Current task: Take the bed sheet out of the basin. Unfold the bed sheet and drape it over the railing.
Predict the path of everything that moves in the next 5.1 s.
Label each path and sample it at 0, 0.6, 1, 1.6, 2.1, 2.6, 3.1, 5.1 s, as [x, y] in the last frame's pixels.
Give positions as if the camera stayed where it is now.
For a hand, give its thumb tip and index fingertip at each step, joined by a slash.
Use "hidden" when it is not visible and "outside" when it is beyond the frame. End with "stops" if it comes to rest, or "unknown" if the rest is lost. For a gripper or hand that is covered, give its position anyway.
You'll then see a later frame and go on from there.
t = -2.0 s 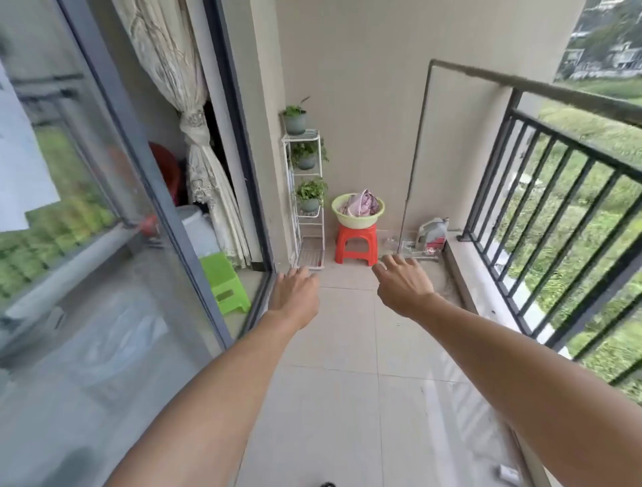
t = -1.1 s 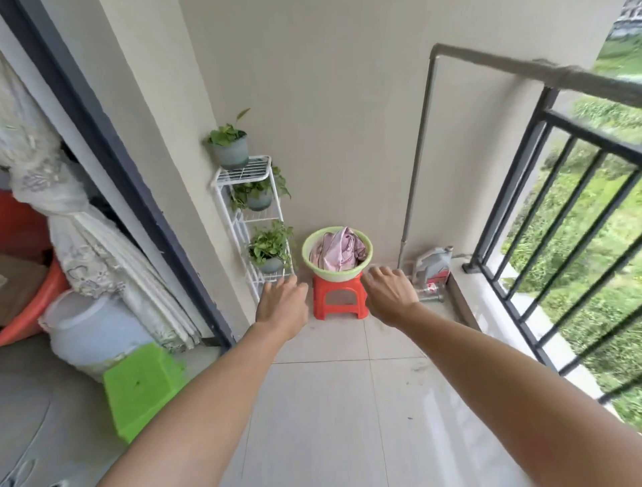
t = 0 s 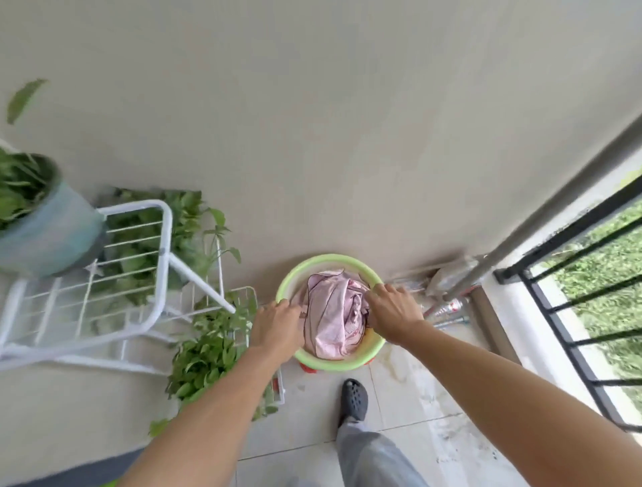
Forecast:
pink patterned bed sheet: [332, 312] [330, 300] [333, 305] [332, 267] [332, 251] [320, 243] [298, 157] outside
left hand: [294, 323]/[298, 314] [316, 285]/[311, 284] [304, 288]/[308, 291] [332, 282]/[313, 268] [315, 260]/[307, 249] [304, 176]/[298, 169] outside unknown
right hand: [375, 309]/[370, 299] [344, 286]/[349, 287] [348, 292]/[353, 298] [362, 249]/[362, 255] [352, 189]/[360, 208] [494, 76]/[478, 87] [433, 87]/[424, 92] unknown

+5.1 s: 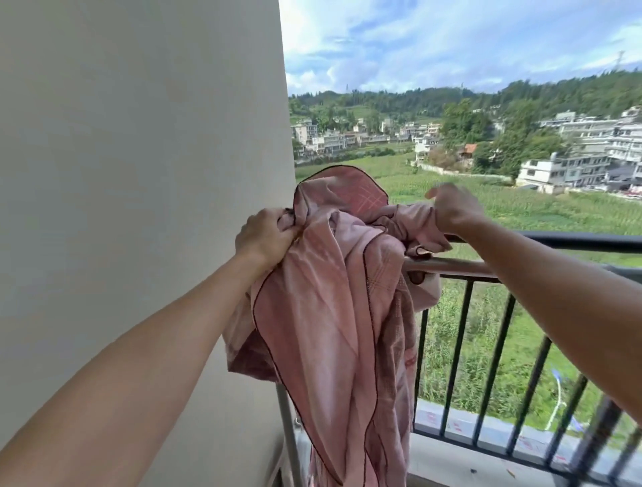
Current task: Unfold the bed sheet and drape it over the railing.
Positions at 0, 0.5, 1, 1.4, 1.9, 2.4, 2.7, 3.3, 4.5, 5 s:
pink patterned bed sheet: [336, 316] [338, 297] [436, 321] [457, 346] [451, 308] [473, 365] [502, 392] [457, 334] [487, 374] outside
left hand: [304, 226]/[292, 232] [331, 116]/[310, 148] [374, 234]/[350, 252] [325, 272]/[326, 262] [303, 206]/[308, 202] [371, 251]/[361, 256] [440, 274]/[399, 268] [342, 163]/[342, 168] [297, 259]/[290, 274] [258, 318]/[211, 294]
right hand: [433, 203]/[428, 207] [420, 196]/[428, 217] [490, 249]/[501, 254] [415, 276]/[419, 253] [525, 198]/[538, 224] [472, 224]/[471, 244] [536, 269]/[550, 250] [591, 225]/[578, 218] [564, 195]/[584, 202] [442, 352]/[457, 329]

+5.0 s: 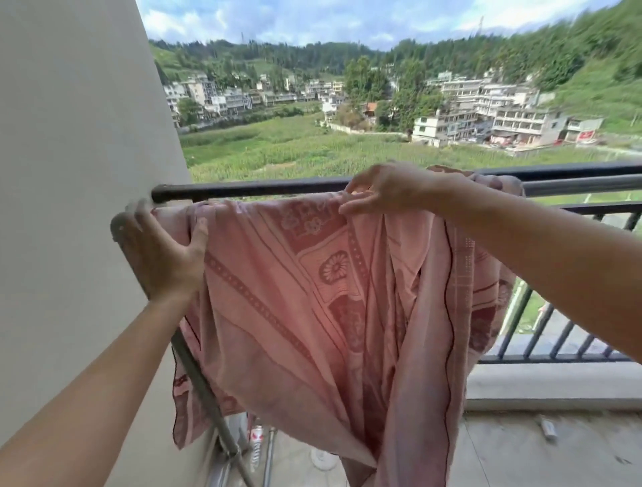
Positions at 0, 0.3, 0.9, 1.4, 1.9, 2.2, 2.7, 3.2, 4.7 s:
pink patterned bed sheet: [346, 311] [343, 324] [351, 322] [364, 318] [377, 315] [392, 305] [366, 293] [363, 317] [378, 296]
left hand: [202, 217]/[153, 204] [212, 276]/[210, 286] [191, 201]/[185, 214] [220, 278]/[219, 300] [245, 268]/[245, 289] [298, 256]/[306, 280] [183, 168]/[184, 170] [195, 202]/[184, 215] [395, 191]/[374, 198]
right hand: [343, 210]/[353, 202] [359, 212]/[357, 204] [335, 200]/[340, 199] [297, 218]/[302, 214] [332, 159]/[342, 185] [333, 166]/[343, 191] [355, 150]/[369, 167] [294, 213]/[301, 216] [480, 180]/[493, 171]

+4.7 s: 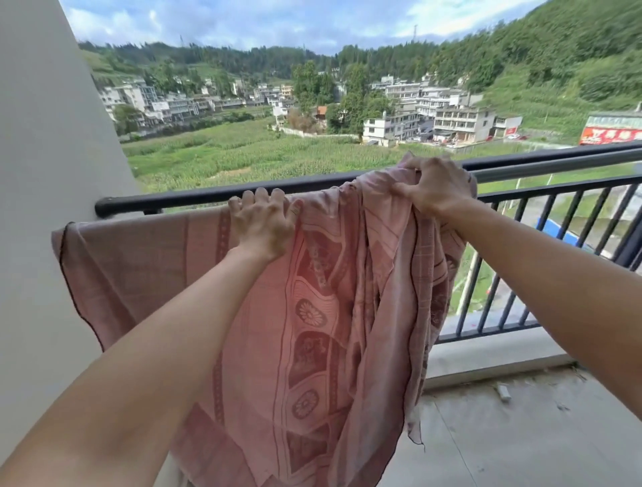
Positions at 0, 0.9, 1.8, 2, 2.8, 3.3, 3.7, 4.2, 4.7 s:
pink patterned bed sheet: [291, 321] [333, 321] [329, 300] [349, 292] [333, 317] [308, 312] [248, 324] [274, 319] [337, 282]
left hand: [299, 200]/[280, 208] [258, 212]/[234, 219] [406, 184]/[399, 180] [419, 193]/[399, 194] [353, 196]/[337, 201] [306, 206]/[291, 211] [254, 204]/[240, 191] [332, 168]/[318, 160] [340, 157]/[316, 189]
right hand: [388, 182]/[403, 172] [363, 212]/[360, 201] [474, 171]/[503, 173] [493, 176]/[498, 185] [458, 156]/[452, 159] [430, 156]/[432, 141] [431, 154]/[435, 162] [479, 158]/[513, 142] [591, 148]/[599, 153]

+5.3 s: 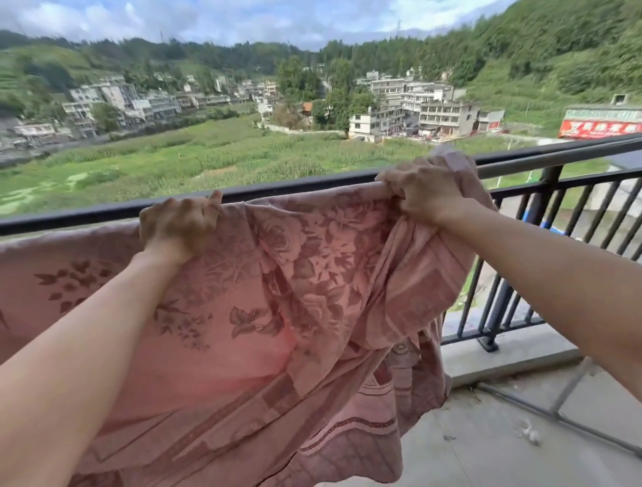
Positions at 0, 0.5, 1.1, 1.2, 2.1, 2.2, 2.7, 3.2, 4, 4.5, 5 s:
pink patterned bed sheet: [256, 326] [216, 293] [221, 279] [218, 276] [257, 291] [246, 297] [215, 290] [194, 299] [187, 298] [158, 337] [72, 400]
left hand: [219, 188]/[208, 213] [262, 169]/[259, 172] [263, 193]/[249, 196] [277, 183]/[271, 183] [266, 188]/[257, 196] [288, 193]/[277, 199] [233, 193]/[228, 192] [208, 200]/[201, 207] [164, 208]/[158, 213] [57, 209]/[58, 221] [124, 231]/[113, 198]
right hand: [398, 196]/[379, 179] [365, 164]/[368, 172] [388, 179]/[411, 184] [380, 139]/[410, 140] [451, 186]/[457, 184] [393, 167]/[411, 159] [494, 153]/[511, 155] [316, 192]/[316, 190] [404, 205]/[431, 212] [431, 142]/[443, 176] [275, 203]/[276, 153]

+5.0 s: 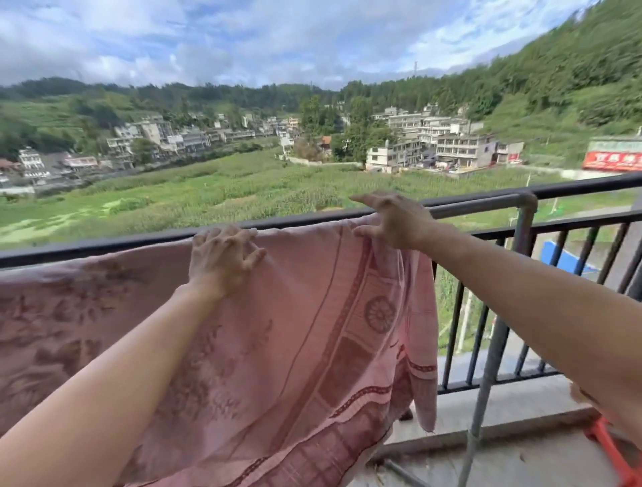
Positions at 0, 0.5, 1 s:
pink patterned bed sheet: [236, 346] [228, 346] [234, 319]
left hand: [265, 246]/[254, 227] [225, 285]/[210, 240] [381, 332]/[338, 288]
right hand: [355, 232]/[354, 200] [394, 160]/[377, 141] [366, 159]/[370, 175]

